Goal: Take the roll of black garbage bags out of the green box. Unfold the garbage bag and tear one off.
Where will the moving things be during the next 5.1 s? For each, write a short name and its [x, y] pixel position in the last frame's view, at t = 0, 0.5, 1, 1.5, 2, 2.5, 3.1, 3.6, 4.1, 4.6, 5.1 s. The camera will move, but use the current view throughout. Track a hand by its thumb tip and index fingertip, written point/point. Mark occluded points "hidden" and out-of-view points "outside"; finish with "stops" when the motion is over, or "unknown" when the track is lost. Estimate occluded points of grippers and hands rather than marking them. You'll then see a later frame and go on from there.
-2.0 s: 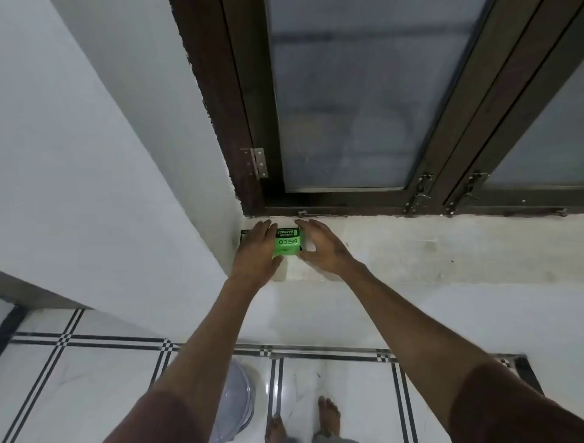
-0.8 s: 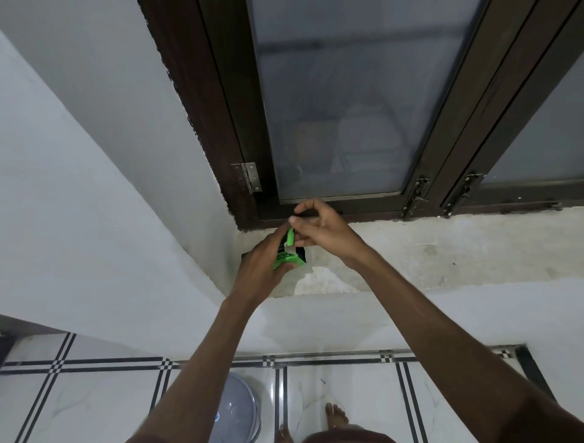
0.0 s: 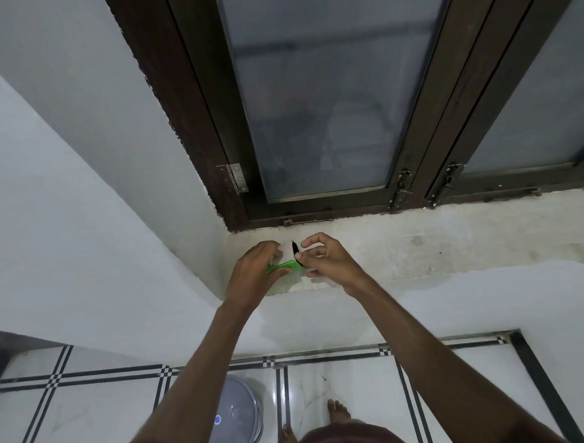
green garbage bag box: [276, 259] [283, 246] [284, 235] [288, 233] [287, 234] [289, 234] [287, 232] [281, 225] [274, 227] [263, 255] [262, 256]
roll of black garbage bags: hidden hidden hidden hidden hidden hidden hidden [322, 226] [322, 235] [324, 248] [332, 232]
left hand: [290, 274]/[278, 258] [295, 260]/[286, 243] [297, 259]/[297, 237] [300, 260]/[305, 236] [298, 260]/[302, 239] [296, 260]/[304, 238] [295, 259]/[303, 236] [294, 247]/[300, 224] [291, 248]/[296, 225] [285, 264]/[283, 244] [300, 244]/[297, 237]
right hand: [296, 254]/[302, 249] [318, 230]/[319, 225] [317, 237]/[333, 221] [321, 236]/[333, 219] [318, 240]/[335, 224] [323, 240]/[333, 223] [319, 238]/[334, 225] [317, 232]/[330, 218] [340, 237]/[350, 225] [352, 240]/[351, 223] [341, 248]/[332, 223]

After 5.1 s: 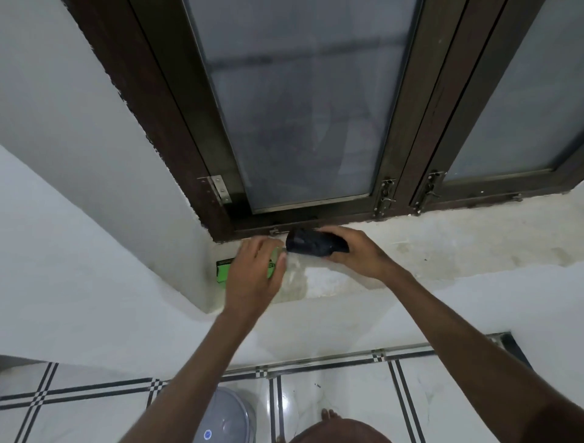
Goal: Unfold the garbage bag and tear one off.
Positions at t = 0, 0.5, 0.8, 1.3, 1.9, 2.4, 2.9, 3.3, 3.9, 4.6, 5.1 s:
roll of black garbage bags: [317, 242] [318, 244] [307, 241] [315, 236] [314, 232] [316, 244] [315, 246] [308, 248] [297, 246] [293, 246] [302, 244]
left hand: [283, 255]/[281, 248] [323, 239]/[329, 240] [332, 247]/[313, 233] [331, 232]/[332, 231] [315, 222]/[325, 221] [339, 242]/[321, 228] [319, 228]/[332, 231] [321, 228]/[325, 228] [316, 229]/[303, 226] [311, 229]/[294, 221] [309, 231]/[305, 228]
right hand: [326, 258]/[317, 232] [340, 238]/[327, 199] [323, 231]/[321, 235] [357, 218]/[360, 209] [397, 215]/[396, 199] [402, 222]/[402, 192] [358, 238]/[349, 231] [376, 223]/[362, 216] [379, 208]/[371, 216] [380, 209]/[377, 220] [386, 209]/[387, 220]

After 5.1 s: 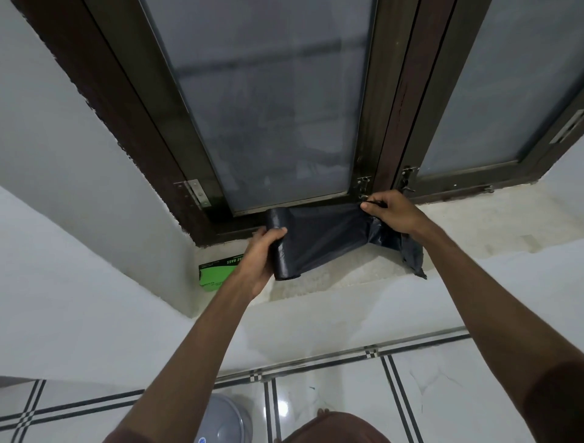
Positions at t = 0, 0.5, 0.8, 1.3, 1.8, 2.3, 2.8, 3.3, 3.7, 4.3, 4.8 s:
roll of black garbage bags: [282, 243] [287, 243] [277, 249] [267, 252] [266, 249] [266, 251] [271, 251] [264, 253] [261, 251] [268, 252] [270, 250]
left hand: [287, 230]/[284, 227] [306, 230]/[289, 218] [280, 234]/[284, 230] [287, 236]/[282, 229] [283, 229]/[276, 230] [285, 240]/[273, 229] [288, 241]/[280, 228] [285, 236]/[273, 229] [276, 222]/[270, 224] [277, 230]/[272, 226] [282, 211]/[275, 215]
right hand: [362, 205]/[363, 216] [310, 239]/[304, 228] [319, 228]/[330, 232] [328, 217]/[326, 218] [328, 216]/[330, 222] [320, 234]/[321, 234] [318, 236]/[321, 237] [317, 216]/[323, 228] [307, 215]/[308, 221] [330, 224]/[310, 220] [294, 220]/[293, 224]

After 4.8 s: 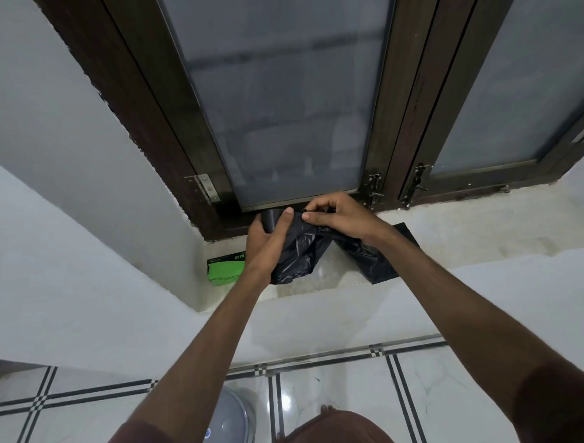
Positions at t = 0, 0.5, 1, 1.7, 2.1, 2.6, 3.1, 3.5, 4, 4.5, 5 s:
roll of black garbage bags: [278, 247] [283, 244] [282, 240] [284, 239] [281, 232] [280, 231] [281, 229] [236, 224] [257, 235] [255, 244] [278, 236]
single black garbage bag: hidden hidden hidden hidden [381, 245] [379, 247] [382, 244] [394, 230] [374, 237] [363, 221] [351, 237]
left hand: [292, 208]/[284, 212] [295, 204]/[291, 214] [302, 236]/[292, 214] [302, 238]/[295, 209] [295, 232]/[289, 205] [296, 228]/[286, 202] [294, 227]/[286, 202] [245, 221]/[239, 199] [277, 221]/[261, 204] [263, 209]/[260, 214] [295, 206]/[284, 215]
right hand: [304, 216]/[303, 221] [306, 212]/[307, 218] [314, 229]/[316, 233] [316, 235]/[326, 235] [319, 226]/[324, 227] [320, 225]/[324, 225] [326, 222]/[327, 223] [359, 210]/[367, 209] [343, 190]/[358, 211] [366, 166]/[354, 167] [341, 182]/[353, 201]

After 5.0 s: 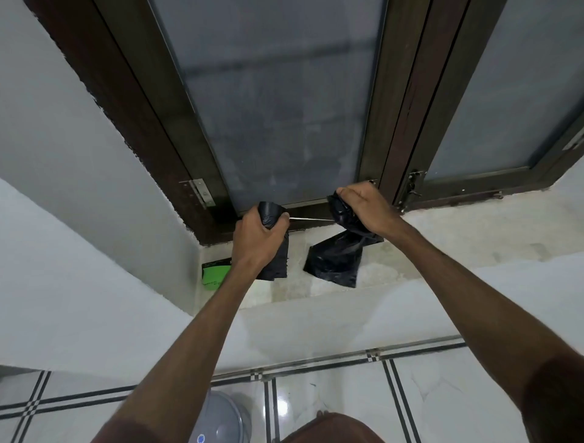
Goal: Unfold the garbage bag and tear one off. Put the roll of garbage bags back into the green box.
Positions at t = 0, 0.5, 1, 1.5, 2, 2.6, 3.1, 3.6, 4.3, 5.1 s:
green garbage bag box: [219, 275] [219, 275] [219, 275] [219, 275] [219, 275] [217, 272] [216, 270] [222, 269] [232, 272] [250, 255]
roll of black garbage bags: [273, 241] [256, 244] [262, 260] [247, 244] [276, 229] [300, 257] [286, 254] [284, 251] [274, 254] hidden
single black garbage bag: [344, 243] [361, 238] [324, 250] [353, 252] stops
left hand: [290, 212]/[279, 220] [269, 213]/[261, 216] [274, 227]/[265, 233] [227, 211]/[247, 218] [270, 228]/[249, 216] [233, 248]/[241, 255] [232, 246]/[241, 250] [243, 246]/[255, 251] [253, 241]/[268, 251] [269, 268]/[261, 230]
right hand: [336, 188]/[348, 207] [334, 205]/[344, 213] [336, 242]/[330, 237] [271, 239]/[281, 223] [286, 238]/[288, 232] [306, 261]/[312, 246] [296, 260]/[295, 238] [293, 252]/[292, 232] [262, 256]/[280, 245] [276, 221]/[266, 230]

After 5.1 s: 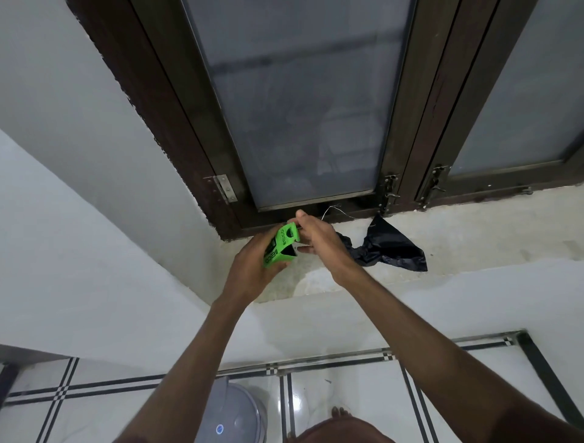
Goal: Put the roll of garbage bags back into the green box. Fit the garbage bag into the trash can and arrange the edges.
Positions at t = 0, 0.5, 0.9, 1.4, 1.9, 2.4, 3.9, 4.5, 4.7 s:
green garbage bag box: [277, 248] [281, 255] [283, 255] [283, 258] [273, 262] [255, 260] [238, 297] stops
left hand: [289, 263]/[282, 226] [293, 269]/[284, 229] [291, 271]/[286, 233] [291, 275]/[287, 238] [284, 275]/[286, 239] [284, 272]/[277, 230] outside outside outside
right hand: [297, 216]/[287, 225] [300, 246]/[296, 240] [297, 238]/[298, 243] [300, 252]/[302, 245] [291, 254]/[293, 258] [356, 258]/[362, 236] outside outside outside

